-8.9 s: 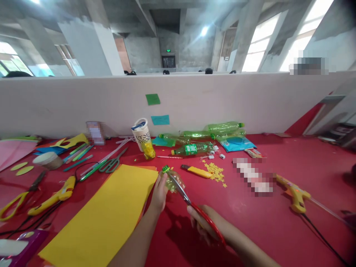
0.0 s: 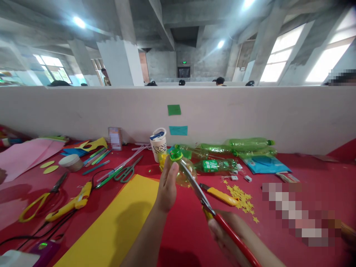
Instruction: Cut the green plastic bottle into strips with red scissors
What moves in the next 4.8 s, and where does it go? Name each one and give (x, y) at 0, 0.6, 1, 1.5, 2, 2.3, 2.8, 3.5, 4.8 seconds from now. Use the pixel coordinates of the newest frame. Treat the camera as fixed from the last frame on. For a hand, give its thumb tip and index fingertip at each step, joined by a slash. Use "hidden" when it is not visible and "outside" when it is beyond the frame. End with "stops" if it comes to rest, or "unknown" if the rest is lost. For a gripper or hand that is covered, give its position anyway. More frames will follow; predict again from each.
green plastic bottle top: (183, 168) (183, 168) (168, 162) (175, 163) (179, 164) (178, 163) (181, 165) (179, 164) (176, 164)
red-handled scissors: (209, 207) (209, 206) (218, 208) (215, 207) (216, 208) (215, 210) (214, 211) (213, 213) hidden
left hand: (175, 163)/(176, 153) (174, 161)/(175, 155) (155, 154)/(169, 152) (167, 156)/(177, 154) (174, 158)/(181, 156) (170, 157)/(176, 152) (174, 158)/(181, 156) (171, 158)/(178, 153) (172, 160)/(173, 152)
right hand: (208, 215)/(221, 234) (206, 213)/(213, 236) (217, 222)/(226, 232) (222, 226)/(218, 229) (219, 217)/(219, 234) (216, 223)/(217, 234) (214, 218)/(220, 238) (212, 221)/(222, 241) unknown

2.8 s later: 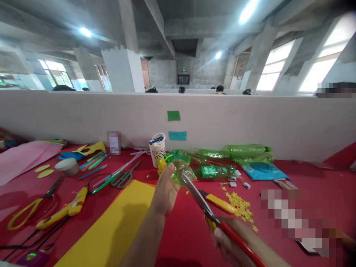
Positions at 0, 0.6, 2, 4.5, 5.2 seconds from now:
green plastic bottle top: (180, 170) (178, 169) (175, 169) hidden (185, 175)
red-handled scissors: (212, 218) (211, 220) hidden (207, 213) (207, 211)
left hand: (173, 163)/(180, 161) (170, 163)/(178, 158) (171, 166)/(172, 157) unknown

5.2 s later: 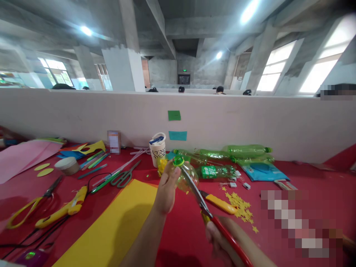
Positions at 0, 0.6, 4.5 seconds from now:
green plastic bottle top: (185, 175) (171, 169) (179, 173)
red-handled scissors: (207, 211) (213, 217) (208, 216)
left hand: (175, 165)/(176, 157) (164, 161)/(171, 160) (170, 165)/(173, 161)
right hand: (207, 222)/(211, 240) (206, 232)/(223, 242) (205, 225)/(213, 243)

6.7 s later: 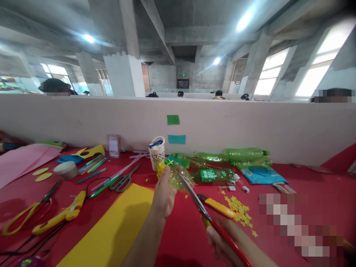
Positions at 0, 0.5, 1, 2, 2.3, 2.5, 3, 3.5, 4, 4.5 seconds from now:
green plastic bottle top: (179, 176) (171, 174) (175, 173) (176, 174) (176, 174) (174, 173) (175, 173) (174, 174) (176, 175) (172, 174)
red-handled scissors: (207, 217) (213, 222) (209, 220) (211, 220) (211, 220) (209, 220) (206, 220) (204, 220) stops
right hand: (207, 221)/(213, 243) (207, 237)/(227, 245) (204, 231)/(221, 244) (205, 229)/(223, 246) (205, 226)/(223, 246) (201, 228)/(220, 246) (207, 229)/(210, 243) (200, 229)/(215, 250) (203, 230)/(208, 248) (198, 231)/(215, 249)

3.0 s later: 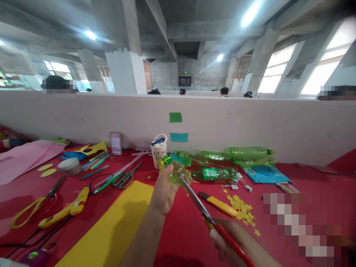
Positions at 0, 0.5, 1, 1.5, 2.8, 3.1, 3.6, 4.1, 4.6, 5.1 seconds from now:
green plastic bottle top: (177, 171) (177, 172) (179, 173) (175, 171) (183, 175) (187, 178) (186, 177) (184, 176) (173, 170) (176, 171)
left hand: (173, 165)/(176, 163) (173, 165)/(175, 163) (176, 166)/(176, 160) (169, 162)/(175, 161) (175, 168)/(176, 161) (179, 170)/(181, 163) (179, 171)/(181, 163) (176, 167)/(177, 160) (165, 161)/(171, 161) (172, 163)/(177, 162)
right hand: (210, 227)/(213, 241) (203, 228)/(218, 249) (207, 229)/(211, 246) (201, 230)/(218, 248) (204, 228)/(213, 248) unknown

